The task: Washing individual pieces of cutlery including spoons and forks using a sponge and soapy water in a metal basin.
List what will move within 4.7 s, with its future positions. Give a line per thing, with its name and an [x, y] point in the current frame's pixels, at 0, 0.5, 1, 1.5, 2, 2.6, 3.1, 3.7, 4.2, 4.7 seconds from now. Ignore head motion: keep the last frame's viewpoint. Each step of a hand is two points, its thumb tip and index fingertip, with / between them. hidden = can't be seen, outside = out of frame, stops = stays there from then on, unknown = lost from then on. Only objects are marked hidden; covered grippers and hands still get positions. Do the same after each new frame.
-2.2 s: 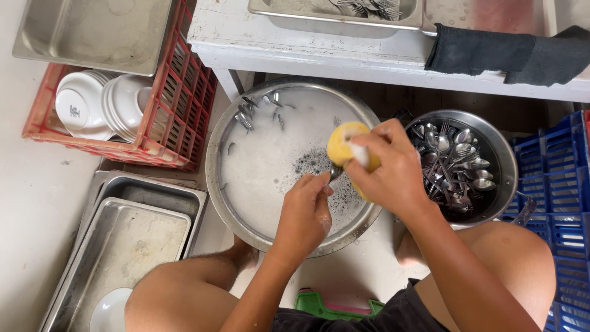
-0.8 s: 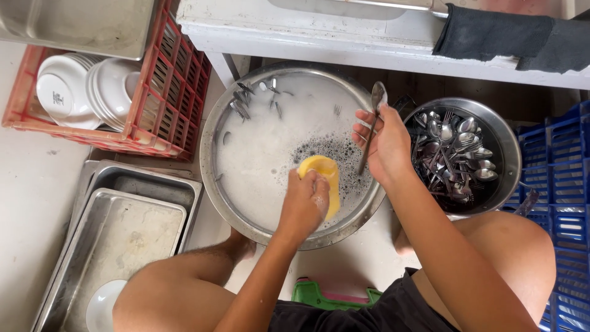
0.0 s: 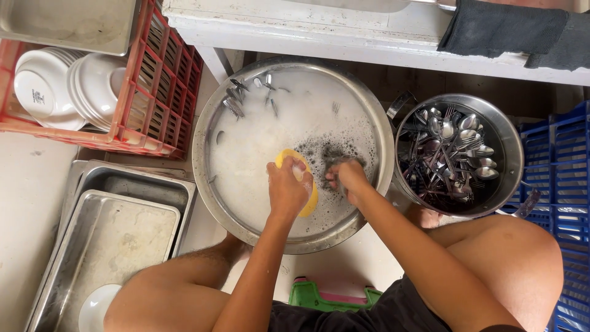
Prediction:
yellow sponge: [301, 182] [304, 179] [295, 169] [303, 171] [306, 164] [324, 170] [377, 192] [402, 188] [381, 165] [367, 150]
metal spoon: [336, 173] [327, 161] [327, 157] [325, 170] [329, 141] [353, 144] [402, 156] hidden hidden hidden
left hand: [305, 177]/[301, 170] [311, 172]/[308, 168] [302, 167]/[298, 162] [310, 169]/[308, 165] [308, 168]/[314, 165] [328, 163]/[333, 163] [388, 183]/[396, 160] [407, 179]/[407, 154] [367, 142]/[357, 137] [324, 173]/[324, 162]
right hand: [335, 168]/[331, 167] [325, 159]/[330, 152] [326, 156]/[327, 151] [323, 168]/[331, 157] [330, 141]/[331, 135] [359, 133]/[358, 132] [408, 146]/[402, 144] [452, 160]/[447, 152] [371, 184]/[390, 150] [367, 162]/[375, 139]

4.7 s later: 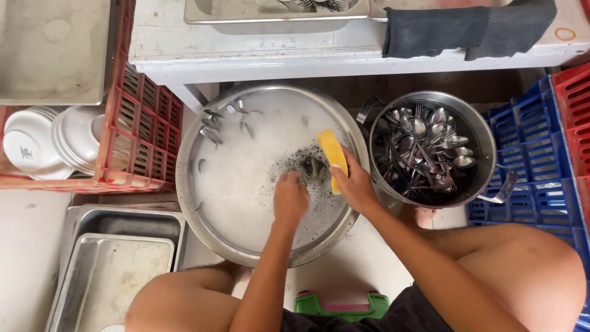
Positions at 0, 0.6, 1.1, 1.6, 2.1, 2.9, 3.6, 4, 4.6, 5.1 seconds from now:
yellow sponge: [333, 159] [319, 165] [321, 163] [310, 174] [299, 159] [300, 135] [301, 135] [303, 140] [304, 145] [280, 190]
metal fork: hidden hidden [273, 202] [271, 185] [277, 190] [276, 187] [276, 167] [285, 168] [281, 162] [261, 151]
left hand: [302, 185]/[300, 175] [306, 205]/[307, 194] [306, 191]/[297, 188] [278, 184]/[276, 173] [277, 177]/[281, 160] [275, 178]/[284, 155] [277, 166]/[281, 152] [282, 172]/[290, 157] [276, 170]/[283, 153] [244, 160]/[256, 141]
right hand: [333, 170]/[340, 147] [324, 185]/[327, 155] [326, 183]/[330, 153] [309, 188]/[314, 171] [306, 172]/[301, 126] [315, 155]/[294, 129] [310, 160]/[297, 120] [316, 159]/[308, 138] [312, 163]/[300, 120] [290, 210]/[269, 172]

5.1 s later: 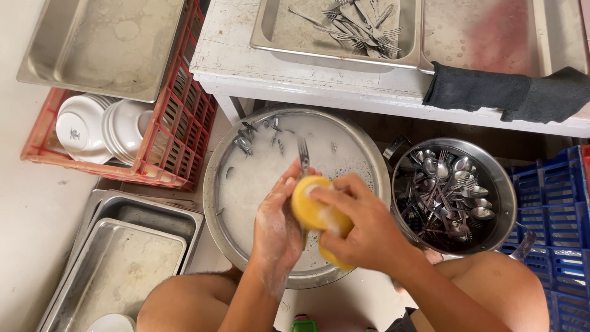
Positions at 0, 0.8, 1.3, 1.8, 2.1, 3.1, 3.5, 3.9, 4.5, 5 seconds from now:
yellow sponge: [321, 214] [350, 185] [361, 178] [374, 156] [331, 198] [320, 232] [293, 217] [292, 216] [300, 215] [307, 215]
metal fork: [305, 173] [327, 198] [314, 181] [326, 185] [311, 177] [354, 162] [319, 190] [323, 214] [329, 212] [332, 192]
left hand: [290, 180]/[300, 163] [324, 197]/[334, 178] [313, 193]/[323, 180] [320, 195]/[326, 191] [306, 183]/[315, 185] [324, 207]/[327, 217] [300, 207]/[294, 196] [298, 212]/[290, 196] [306, 209]/[299, 194] [312, 208]/[305, 193]
right hand: [327, 235]/[313, 195] [354, 202]/[343, 175] [375, 194]/[360, 163] [369, 163]/[383, 129] [322, 196]/[322, 168] [362, 146]/[352, 156] [317, 184]/[313, 186] [317, 212]/[320, 207] [323, 205]/[327, 200] [328, 183]/[330, 179]

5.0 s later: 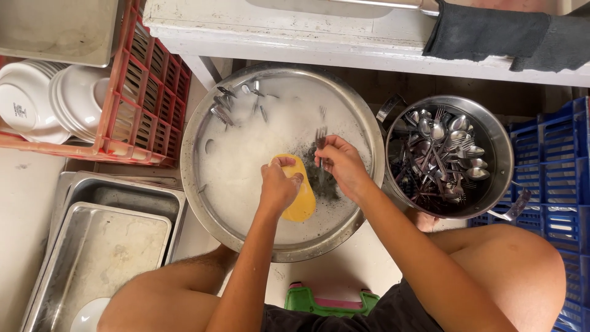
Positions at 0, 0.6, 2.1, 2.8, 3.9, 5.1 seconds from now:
yellow sponge: [296, 188] [298, 185] [381, 187] [354, 166] [342, 155] [308, 208]
metal fork: [322, 161] [324, 174] [429, 162] hidden hidden hidden
left hand: [301, 180]/[293, 165] [300, 174]/[290, 161] [374, 156]/[372, 163] [315, 146]/[329, 152] [313, 183]/[306, 171] [282, 140]/[297, 128]
right hand: [317, 152]/[319, 148] [321, 163]/[323, 160] [438, 165]/[438, 156] [347, 190]/[370, 149] [345, 176]/[354, 147] [318, 236]/[302, 207]

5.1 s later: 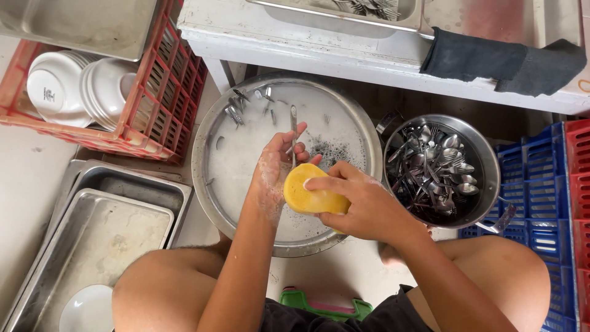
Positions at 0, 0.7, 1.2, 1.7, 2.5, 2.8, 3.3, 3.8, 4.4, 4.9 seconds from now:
yellow sponge: [313, 191] [344, 150] [388, 123] [327, 185] [373, 126] [342, 168] [376, 126] [327, 169] [306, 172] [307, 179]
metal fork: [294, 152] [333, 140] [334, 147] [306, 135] [340, 153] [325, 141] [335, 161] [309, 138] [312, 142] [328, 149]
left hand: [293, 133]/[305, 125] [316, 131]/[339, 141] [327, 153]/[342, 153] [307, 138]/[313, 129] [339, 179]/[349, 156] [331, 172]/[338, 140] [323, 189]/[339, 175] [314, 153]/[315, 160] [309, 155]/[312, 167] [301, 160]/[309, 173]
right hand: [320, 217]/[307, 189] [347, 163]/[341, 145] [383, 132]/[390, 109] [335, 201]/[326, 191] [374, 142]/[371, 124] [354, 183]/[340, 167] [374, 129]/[380, 108] [324, 181]/[316, 152] [323, 157]/[318, 150] [334, 140]/[330, 139]

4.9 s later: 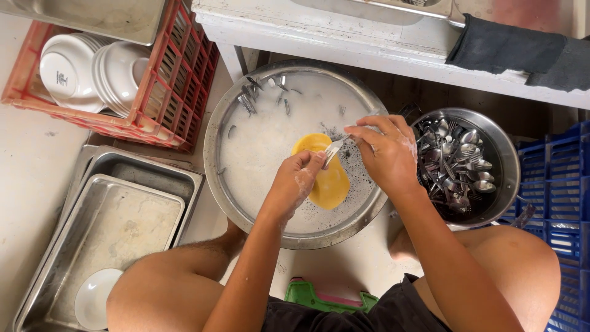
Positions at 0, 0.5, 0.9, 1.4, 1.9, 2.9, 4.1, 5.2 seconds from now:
yellow sponge: [324, 172] [298, 163] [300, 168] [303, 171] [311, 175] [328, 165] [417, 174] [369, 155]
metal fork: [347, 141] [328, 175] [327, 171] [331, 191] [335, 157] [362, 142] [450, 167] hidden
left hand: [319, 152]/[325, 165] [304, 162]/[302, 150] [309, 173]/[296, 147] [309, 172]/[275, 137] [314, 177]/[295, 144] [329, 162]/[308, 142] [422, 169]/[396, 150] [326, 180]/[318, 165]
right hand: [354, 133]/[349, 131] [324, 180]/[327, 171] [324, 164]/[323, 163] [331, 182]/[332, 184] [333, 160]/[332, 153] [362, 144]/[363, 138] [450, 173]/[456, 165] [360, 169]/[382, 145]

